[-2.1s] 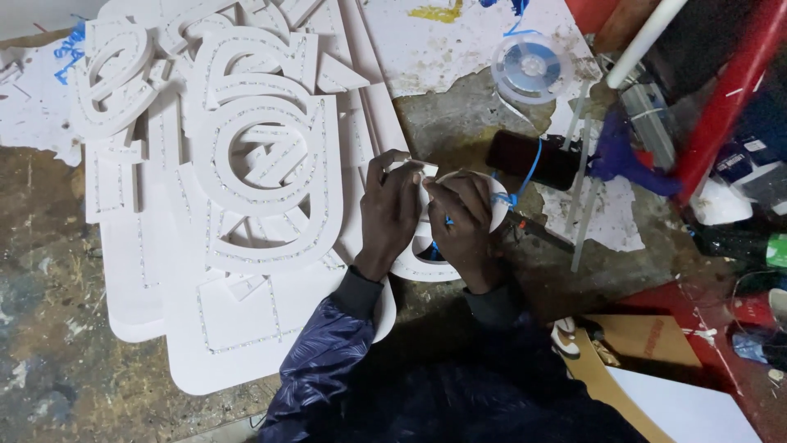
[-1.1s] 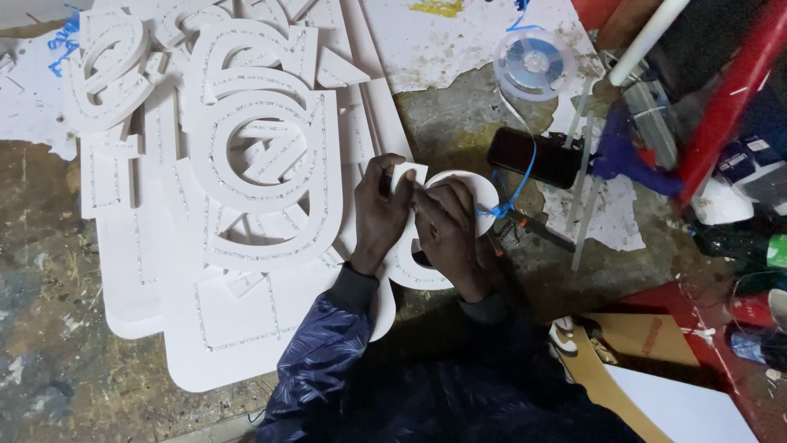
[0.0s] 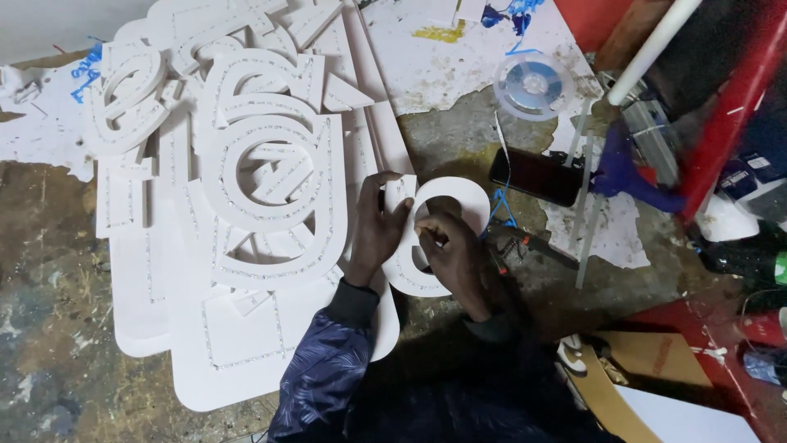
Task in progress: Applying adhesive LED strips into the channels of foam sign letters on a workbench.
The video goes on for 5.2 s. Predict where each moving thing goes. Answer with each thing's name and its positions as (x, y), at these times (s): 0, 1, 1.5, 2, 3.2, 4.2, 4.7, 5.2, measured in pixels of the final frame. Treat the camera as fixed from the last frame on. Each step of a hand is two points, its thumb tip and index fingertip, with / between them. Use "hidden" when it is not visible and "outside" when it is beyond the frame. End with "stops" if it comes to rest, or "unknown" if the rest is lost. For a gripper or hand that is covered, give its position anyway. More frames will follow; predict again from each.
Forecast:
white foam letter a: (433, 237) (444, 253) (448, 256) (445, 257) (447, 257) (402, 214) (399, 233) (409, 237)
white LED strip: (414, 224) (428, 228) (432, 224) (433, 222) (435, 222) (438, 222) (423, 181) (411, 193)
blue peeled backing tape: (503, 209) (503, 209) (503, 209) (503, 209) hidden (438, 235) (512, 181) (511, 199)
left hand: (408, 196)/(396, 176) (419, 220)/(429, 219) (423, 220)/(435, 221) (427, 224)/(433, 221) (442, 222)/(428, 205) (377, 181)/(352, 145) (370, 191)/(346, 160) (397, 196)/(370, 162)
right hand: (417, 231)/(415, 222) (433, 243)/(429, 229) (442, 233)/(431, 229) (438, 221)/(438, 214) (442, 218)/(443, 195) (439, 232)/(430, 229) (548, 164)/(542, 143) (416, 208)/(412, 181)

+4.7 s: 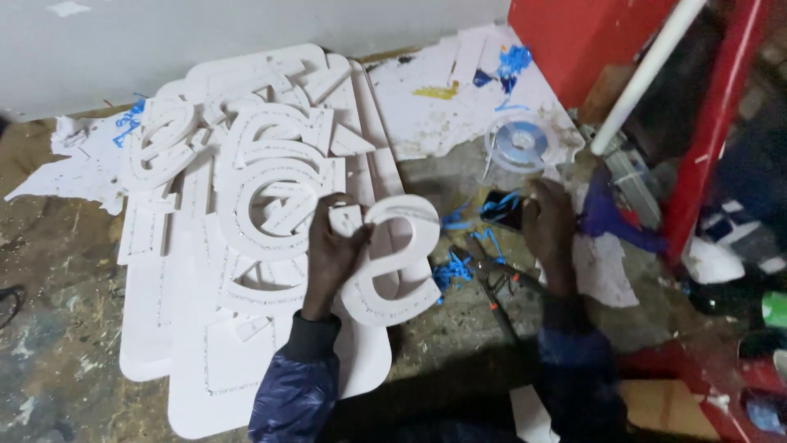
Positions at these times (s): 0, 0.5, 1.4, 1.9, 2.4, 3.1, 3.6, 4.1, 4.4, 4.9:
white foam letter a: (391, 261) (401, 266) (411, 264) (410, 262) (422, 277) (425, 281) (425, 280) (424, 286) (427, 280) (422, 279)
white LED strip: (412, 214) (402, 225) (407, 219) (404, 218) (403, 232) (414, 230) (419, 226) (418, 229) (422, 227) (422, 223)
blue peeled backing tape: (489, 212) (470, 214) stops
left hand: (364, 223)/(344, 196) (390, 229)/(366, 198) (394, 229)/(372, 201) (385, 230)/(365, 210) (396, 249)/(402, 235) (402, 240)/(398, 243) (410, 229)/(409, 237) (410, 233)/(406, 240) (413, 229)/(405, 234) (416, 223)/(405, 227)
right hand: (530, 200)/(524, 183) (407, 239)/(404, 215) (418, 211)/(419, 208) (407, 212)/(420, 211) (406, 233)/(413, 232) (420, 225)/(423, 228) (420, 225)/(422, 227) (418, 231)/(426, 233) (432, 226)/(436, 223) (434, 227)/(427, 229)

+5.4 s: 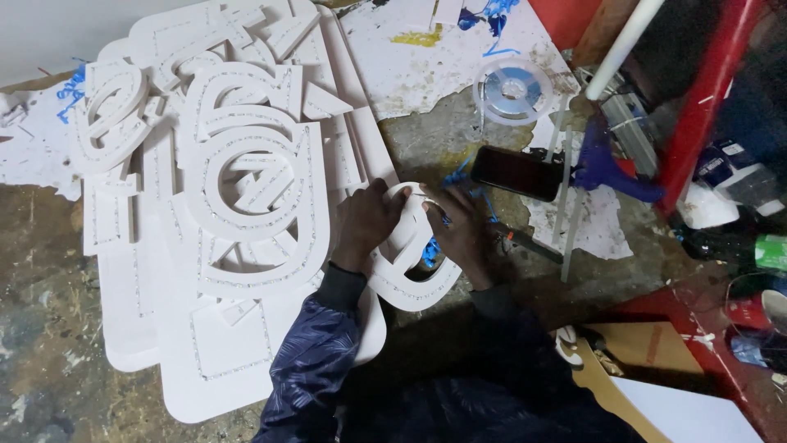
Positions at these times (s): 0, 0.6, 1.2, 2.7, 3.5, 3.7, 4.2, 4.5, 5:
white LED strip: (416, 191) (426, 191) (417, 185) (415, 192) (409, 196) (407, 197) (409, 198) (405, 199) (405, 205)
left hand: (407, 190)/(388, 195) (411, 187)/(394, 202) (397, 185)/(395, 192) (416, 199)/(409, 177) (401, 196)/(405, 191) (402, 192)/(401, 188) (376, 183)/(370, 175) (375, 189)/(374, 174) (402, 200)/(386, 190)
right hand: (427, 201)/(420, 190) (437, 199)/(430, 196) (432, 187)/(422, 182) (420, 189)/(412, 188) (424, 208)/(409, 206) (420, 215)/(406, 209) (426, 205)/(405, 199) (418, 208)/(406, 205) (414, 209)/(405, 210)

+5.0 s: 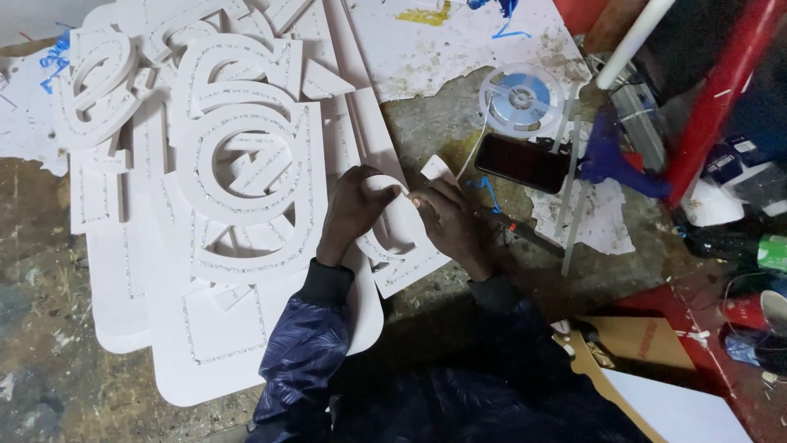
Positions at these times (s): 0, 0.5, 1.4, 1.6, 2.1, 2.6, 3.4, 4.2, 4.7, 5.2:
white foam letter a: (412, 228) (413, 230) (414, 265) (403, 206) (374, 168) (379, 194) (382, 198) (383, 199) stops
white LED strip: (406, 193) (405, 202) (431, 198) (420, 179) (408, 177) (386, 185) (382, 193) (386, 195) (394, 203) (409, 210)
blue peeled backing tape: (487, 190) (487, 190) (436, 199) (458, 182) (470, 191) (476, 192) stops
left hand: (402, 188)/(386, 176) (402, 189)/(382, 182) (419, 229)/(406, 207) (383, 175)/(361, 166) (342, 155)/(311, 157) (359, 173)/(336, 172) (360, 176)/(340, 170) (370, 175)/(333, 166) (375, 180)/(337, 166) (378, 179)/(338, 168)
right hand: (415, 198)/(406, 199) (407, 219)/(398, 212) (433, 185)/(423, 169) (480, 184)/(469, 177) (487, 211)/(489, 171) (403, 200)/(388, 191) (404, 209)/(384, 200) (411, 217)/(388, 209) (421, 228)/(401, 220) (434, 235)/(418, 225)

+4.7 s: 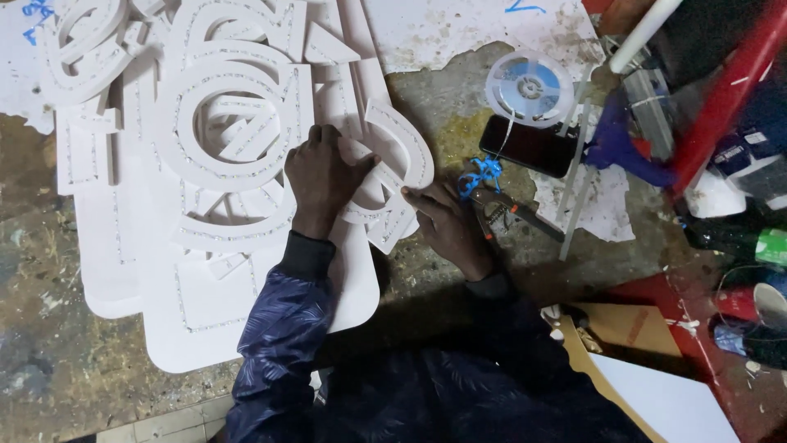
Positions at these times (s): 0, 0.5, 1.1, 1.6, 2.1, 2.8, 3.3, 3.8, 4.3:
white foam letter a: (385, 177) (388, 175) (390, 145) (390, 166) (398, 161) (361, 170) (381, 184) (382, 183) (375, 180)
white LED strip: (396, 182) (411, 191) (440, 162) (436, 172) (463, 168) (440, 164) (441, 177) (442, 166) (445, 166)
blue peeled backing tape: (481, 175) (484, 180) (484, 178) (514, 178) stops
left hand: (377, 157)/(338, 141) (381, 156)/(339, 142) (372, 135)/(316, 134) (426, 172)/(410, 153) (452, 167)/(423, 160) (402, 168)/(380, 175) (418, 180)/(395, 163) (419, 186)/(418, 180) (417, 182)/(416, 177)
right hand: (422, 209)/(402, 200) (434, 217)/(419, 206) (464, 166)/(471, 138) (438, 169)/(444, 140) (469, 170)/(465, 162) (465, 216)/(478, 183) (435, 175)/(434, 171) (443, 173)/(447, 158) (479, 261)/(502, 199)

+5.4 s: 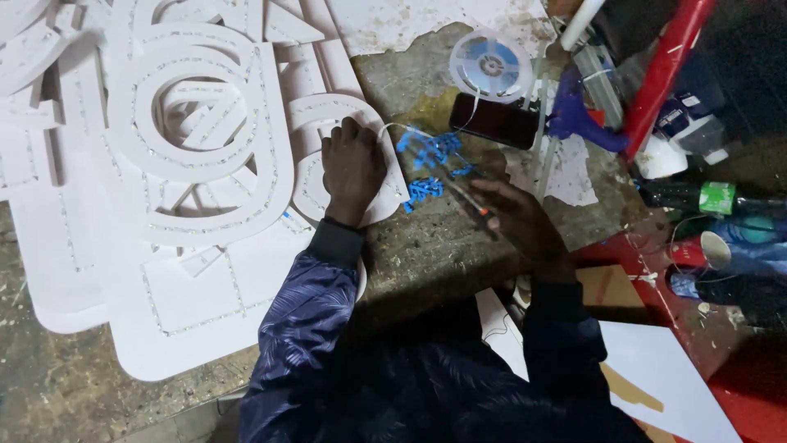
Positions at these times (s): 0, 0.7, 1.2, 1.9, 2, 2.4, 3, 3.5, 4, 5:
white foam letter a: (344, 160) (362, 147) (405, 149) stops
snips with black and orange handles: (465, 197) (446, 194) (444, 192) (515, 150) (512, 152) (480, 165) (538, 142) (513, 142) (489, 167) (465, 168)
white LED strip: (393, 126) (416, 140) (393, 139) (431, 155) (434, 157) (425, 133) (446, 169) (438, 155) (432, 140) (433, 143)
left hand: (377, 148)/(370, 143) (413, 139)/(403, 113) (368, 108)/(370, 111) (389, 149)/(397, 141) (397, 162)/(406, 148) (434, 152)/(435, 149) (435, 164)/(443, 156) (424, 162)/(419, 163) (419, 143)/(418, 136) (425, 145)/(422, 146)
right hand: (486, 225)/(473, 186) (446, 238)/(433, 193) (434, 258)/(412, 225) (467, 203)/(471, 166) (462, 210)/(468, 174) (444, 219)/(451, 176) (476, 191)/(479, 179) (457, 200)/(467, 173) (480, 214)/(480, 189) (468, 202)/(473, 193)

